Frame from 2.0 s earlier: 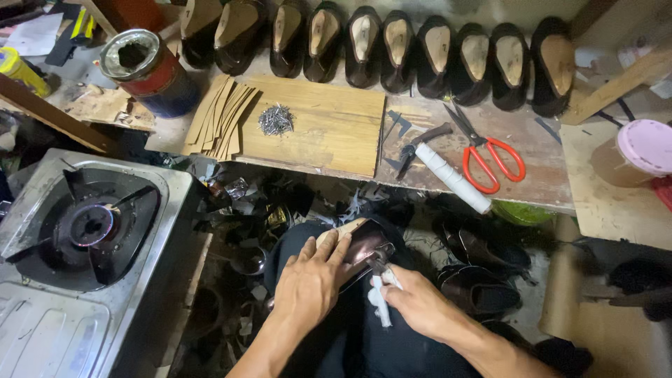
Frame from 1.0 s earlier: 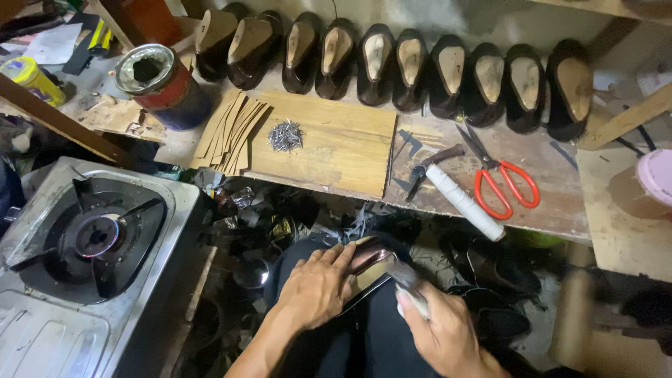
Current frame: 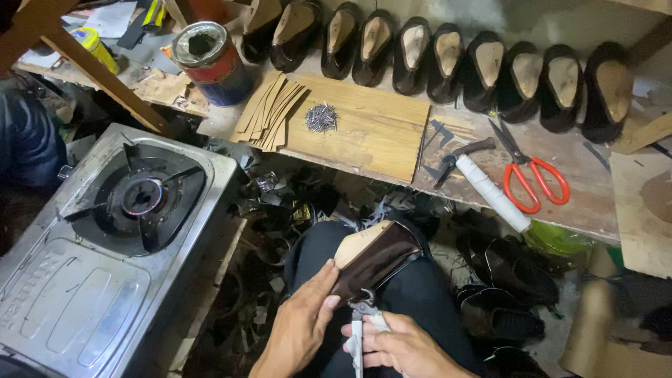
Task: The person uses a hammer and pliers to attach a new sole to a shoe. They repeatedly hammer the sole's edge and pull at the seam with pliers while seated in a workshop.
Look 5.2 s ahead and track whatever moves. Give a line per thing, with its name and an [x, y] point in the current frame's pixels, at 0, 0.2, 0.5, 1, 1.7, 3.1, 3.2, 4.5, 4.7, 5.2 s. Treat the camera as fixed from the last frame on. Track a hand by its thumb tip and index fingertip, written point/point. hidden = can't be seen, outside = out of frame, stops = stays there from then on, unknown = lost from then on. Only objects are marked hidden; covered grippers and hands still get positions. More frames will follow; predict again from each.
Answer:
pliers with white-wrapped handles: [363, 323] [373, 335] [367, 312] [369, 314] [384, 322] [396, 288] [391, 309] [365, 320] [387, 332] [373, 303]
left hand: [333, 300]/[334, 269] [343, 311]/[343, 276] [340, 297]/[342, 267] [352, 292]/[360, 263] [351, 304]/[364, 265] [349, 289]/[353, 251] [331, 291]/[335, 258] [348, 290]/[345, 261] [347, 299]/[347, 259] [338, 304]/[340, 256]
right hand: [371, 332]/[357, 324] [379, 346]/[367, 333] [379, 332]/[372, 298] [378, 325]/[373, 294] [386, 322]/[378, 327] [394, 298]/[407, 305] [391, 320]/[389, 325] [368, 333]/[369, 321] [383, 338]/[385, 321] [372, 314]/[385, 316]

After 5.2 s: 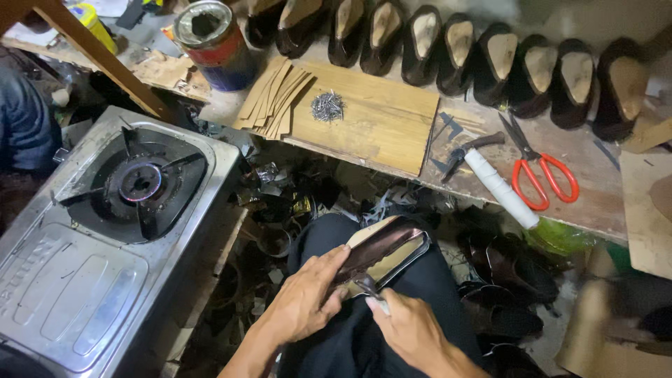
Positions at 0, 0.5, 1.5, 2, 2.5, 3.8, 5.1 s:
dark brown shoe on a last: [376, 256] [376, 255] [371, 264] [374, 268] [384, 259] [397, 260] [401, 259]
pliers with white-wrapped handles: [376, 296] [375, 330] [376, 313] [381, 318] [375, 313] [420, 313] [426, 297]
left hand: [341, 296]/[343, 247] [359, 281]/[349, 253] [340, 305]/[348, 266] [346, 308]/[356, 268] [361, 285]/[370, 253] [373, 286]/[384, 250] [387, 277]/[396, 229]
right hand: [375, 307]/[387, 310] [373, 339]/[384, 340] [382, 323]/[372, 307] [386, 335]/[384, 301] [375, 323]/[375, 304] [412, 314]/[402, 316] [418, 299]/[416, 294]

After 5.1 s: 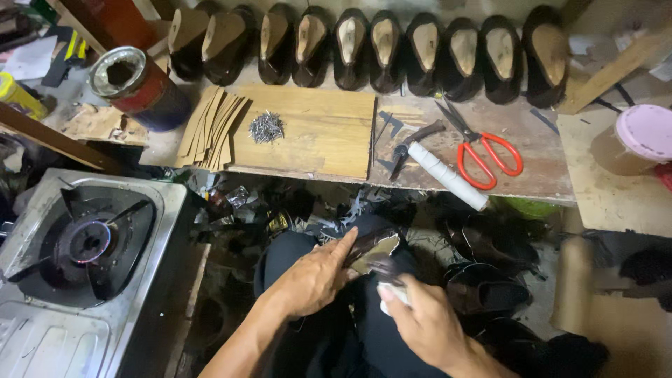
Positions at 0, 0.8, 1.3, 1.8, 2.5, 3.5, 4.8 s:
dark brown shoe on a last: [362, 255] [340, 253] [340, 268] [339, 261] [341, 259] [342, 270] [358, 316]
pliers with white-wrapped handles: [391, 288] [381, 254] [354, 327] [350, 308] [383, 293] [418, 265] [383, 258]
left hand: [351, 276]/[352, 226] [298, 286]/[291, 256] [308, 317]/[309, 282] [301, 304]/[303, 295] [301, 299]/[304, 289] [306, 315]/[311, 300] [358, 305]/[332, 252]
right hand: [383, 292]/[381, 286] [380, 264]/[384, 263] [366, 340]/[351, 329] [356, 320]/[353, 301] [371, 292]/[370, 279] [422, 278]/[412, 263] [387, 262]/[378, 257]

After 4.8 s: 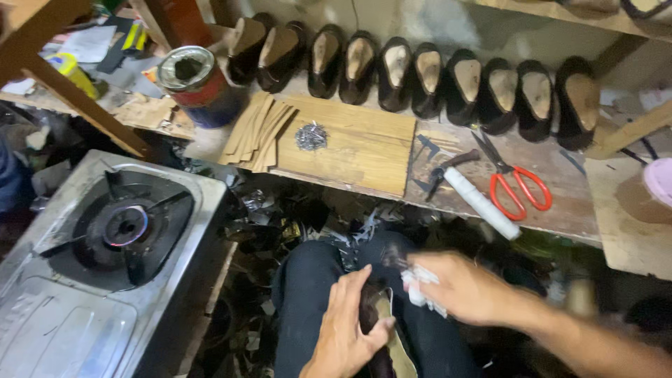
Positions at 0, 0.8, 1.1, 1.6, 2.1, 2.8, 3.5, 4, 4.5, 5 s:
dark brown shoe on a last: [386, 336] [400, 357] [409, 364] [404, 363] [412, 371] outside outside [400, 373] [392, 368] [357, 316]
pliers with white-wrapped handles: [415, 280] [419, 330] [436, 329] [424, 335] [422, 344] [425, 353] [419, 359] [407, 345] [400, 344] [384, 336]
left hand: [387, 325]/[364, 269] [401, 311]/[397, 279] [411, 319]/[405, 280] [400, 310]/[403, 286] [406, 319]/[405, 296] [410, 330]/[406, 310] [401, 336]/[410, 321] [371, 300]/[388, 309] [361, 303]/[377, 306] [346, 328]/[338, 293]
right hand: [420, 285]/[409, 279] [431, 352]/[419, 305] [440, 345]/[428, 314] [430, 355]/[422, 302] [427, 365]/[422, 310] [429, 374]/[422, 330] [417, 366]/[426, 364] [417, 359]/[430, 353] [405, 358]/[412, 346] [382, 345]/[367, 325]

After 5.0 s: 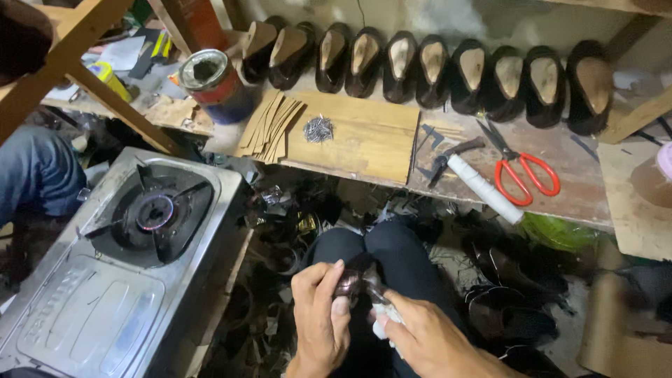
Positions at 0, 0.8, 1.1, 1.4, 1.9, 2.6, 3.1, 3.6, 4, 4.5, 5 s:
dark brown shoe on a last: [355, 286] [361, 293] [358, 293] [358, 295] [368, 276] [377, 273] stops
pliers with white-wrapped handles: [383, 309] [368, 320] [364, 328] [359, 334] hidden hidden hidden hidden hidden hidden hidden
hammer with white handle: [477, 182] [477, 182] [477, 182] [477, 182] [477, 182] [477, 182] [459, 180] [402, 312] [386, 319] [394, 341] [389, 341]
left hand: [344, 297]/[338, 265] [343, 303]/[339, 276] [339, 310]/[340, 283] [337, 308]/[339, 287] [320, 291]/[323, 266] [347, 308]/[336, 269] [345, 299]/[331, 261] [354, 306]/[326, 263] [349, 308]/[326, 266] [352, 305]/[325, 266] [349, 301]/[325, 264]
right hand: [381, 316]/[368, 298] [378, 339]/[368, 289] [370, 346]/[361, 301] [363, 345]/[359, 301] [435, 377]/[419, 366] [446, 269]/[444, 247] [453, 185]/[459, 160] [397, 318]/[395, 282] [384, 329]/[375, 293] [399, 336]/[374, 327] [367, 332]/[360, 307]

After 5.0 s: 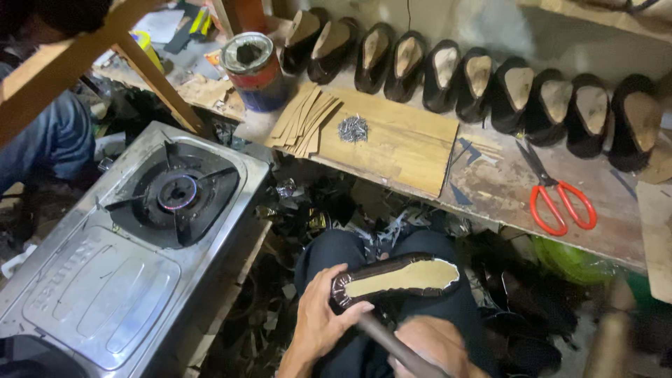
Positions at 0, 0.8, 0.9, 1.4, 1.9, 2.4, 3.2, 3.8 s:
dark brown shoe on a last: [394, 280] [394, 283] [394, 283] [393, 279] [384, 282] [400, 286] [405, 290] [411, 332]
hammer with white handle: [412, 359] [434, 340] [396, 308] [425, 346] [478, 346] [465, 335] [495, 325] [543, 268]
left hand: [364, 310]/[342, 268] [369, 316]/[343, 274] [367, 316]/[343, 273] [365, 307]/[342, 264] [351, 311]/[335, 256] [378, 317]/[369, 262] [378, 322]/[372, 267] [390, 345]/[381, 305]
right hand: [385, 346]/[381, 319] [394, 344]/[395, 314] [391, 337]/[393, 306] [386, 339]/[390, 301] [447, 366]/[449, 329] [444, 354]/[447, 333] [471, 331]/[474, 302] [517, 270]/[526, 256]

